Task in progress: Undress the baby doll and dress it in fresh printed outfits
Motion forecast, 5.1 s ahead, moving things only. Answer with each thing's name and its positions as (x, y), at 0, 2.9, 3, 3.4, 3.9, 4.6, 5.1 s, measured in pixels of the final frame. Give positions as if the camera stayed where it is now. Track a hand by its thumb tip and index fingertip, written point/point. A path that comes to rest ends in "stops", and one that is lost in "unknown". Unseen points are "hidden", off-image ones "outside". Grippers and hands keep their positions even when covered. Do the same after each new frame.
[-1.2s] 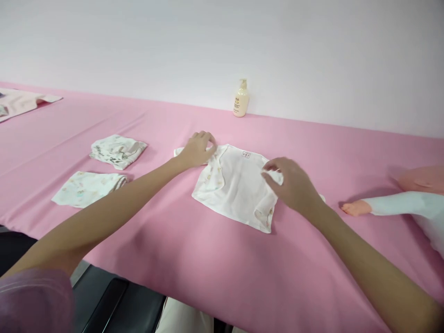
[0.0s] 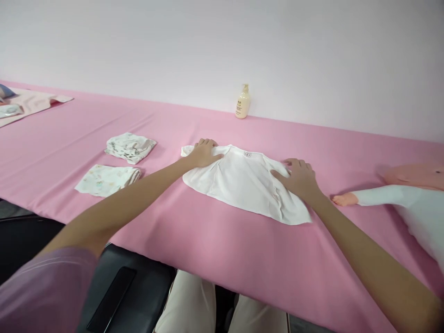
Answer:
white printed baby shirt: (243, 183) (274, 195) (274, 195) (274, 195) (274, 195) (214, 162) (212, 158)
baby doll with white cloth body: (426, 206) (395, 212) (371, 197) (252, 163) (256, 167) (250, 170) (248, 169)
left hand: (223, 156)/(219, 149) (315, 177)/(296, 169) (302, 172)/(284, 165) (229, 151)/(221, 150) (226, 154)/(216, 154) (207, 139)/(206, 145) (211, 134)/(205, 139)

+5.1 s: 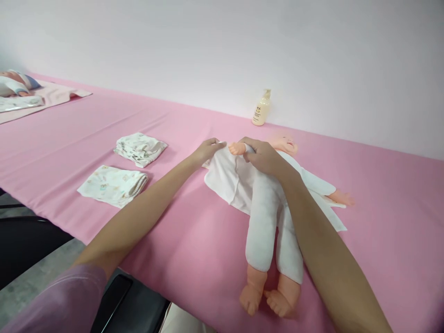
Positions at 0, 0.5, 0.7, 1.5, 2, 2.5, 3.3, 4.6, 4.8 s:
white printed baby shirt: (234, 181) (223, 172) (221, 172) (225, 177) (229, 174) (235, 174) (227, 173) (282, 208) (288, 208)
baby doll with white cloth body: (271, 191) (283, 179) (285, 178) (285, 179) (284, 180) (267, 191) (264, 184) (245, 177) (245, 176)
left hand: (227, 142)/(219, 147) (232, 131)/(222, 139) (233, 130)/(224, 139) (227, 163)/(217, 162) (224, 151)/(216, 153) (233, 147)/(224, 152) (236, 140)/(235, 146) (229, 139)/(228, 144) (230, 139)/(228, 147)
right hand: (248, 156)/(240, 153) (236, 160)/(236, 160) (232, 159)/(235, 162) (228, 160)/(237, 156) (231, 157)/(238, 154) (240, 159)/(235, 152) (240, 156)/(240, 145) (273, 170)/(271, 158) (273, 175)/(271, 162)

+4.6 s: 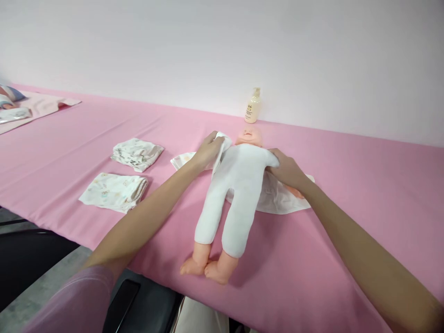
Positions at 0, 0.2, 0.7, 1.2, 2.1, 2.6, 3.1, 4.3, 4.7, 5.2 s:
white printed baby shirt: (272, 195) (275, 195) (276, 197) (287, 198) (226, 161) (228, 158) (221, 161) (221, 155) stops
baby doll with white cloth body: (241, 174) (242, 173) (242, 175) (250, 181) (250, 175) (250, 174) (247, 173) stops
left hand: (223, 138)/(223, 144) (224, 139)/(223, 147) (208, 167)/(212, 157) (220, 166)/(231, 151) (220, 160)/(227, 151) (224, 160)/(228, 154) (210, 166)/(204, 158) (209, 163)/(204, 153) (189, 161)/(187, 160) (198, 165)/(201, 159)
right hand: (267, 165)/(264, 154) (268, 169)/(265, 158) (264, 171)/(264, 163) (272, 169)/(266, 159) (270, 168)/(270, 165) (273, 167)/(273, 164) stops

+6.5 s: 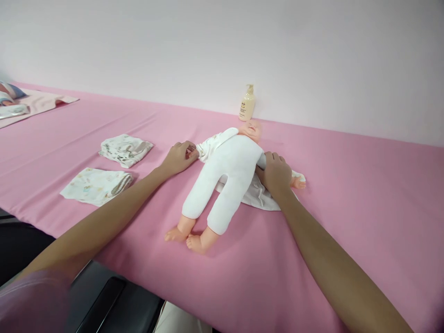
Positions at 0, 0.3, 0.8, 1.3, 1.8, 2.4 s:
white printed baby shirt: (213, 144) (211, 146) (264, 186) (264, 184) (261, 188) (272, 175)
baby doll with white cloth body: (232, 163) (232, 163) (233, 165) (233, 173) stops
left hand: (198, 154)/(196, 150) (188, 155)/(187, 151) (184, 157)/(180, 153) (269, 159)/(273, 147) (271, 146)/(267, 141) (261, 154)/(275, 146)
right hand: (256, 164)/(264, 159) (256, 162)/(264, 158) (271, 168)/(278, 164) (295, 134)/(283, 148) (261, 164)/(270, 166) (286, 150)/(293, 153)

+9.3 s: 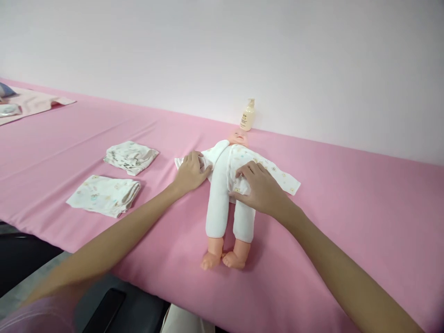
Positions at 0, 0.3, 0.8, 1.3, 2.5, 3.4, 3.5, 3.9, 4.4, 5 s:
white printed baby shirt: (238, 165) (238, 167) (238, 171) (239, 169) (281, 192) stops
left hand: (210, 165)/(203, 158) (208, 168)/(200, 170) (207, 178)/(202, 170) (221, 189)/(214, 179) (208, 180)/(203, 183) (231, 143)/(228, 148) (229, 143)/(226, 149) (228, 149)/(222, 160) (209, 170)/(205, 161) (204, 165)/(203, 157)
right hand: (232, 189)/(238, 180) (239, 194)/(246, 183) (263, 203)/(269, 209) (257, 195)/(260, 198) (309, 210)/(319, 223) (292, 164)/(294, 167) (294, 167)/(296, 167) (290, 172)/(284, 171) (299, 190)/(300, 181) (304, 182)/(306, 171)

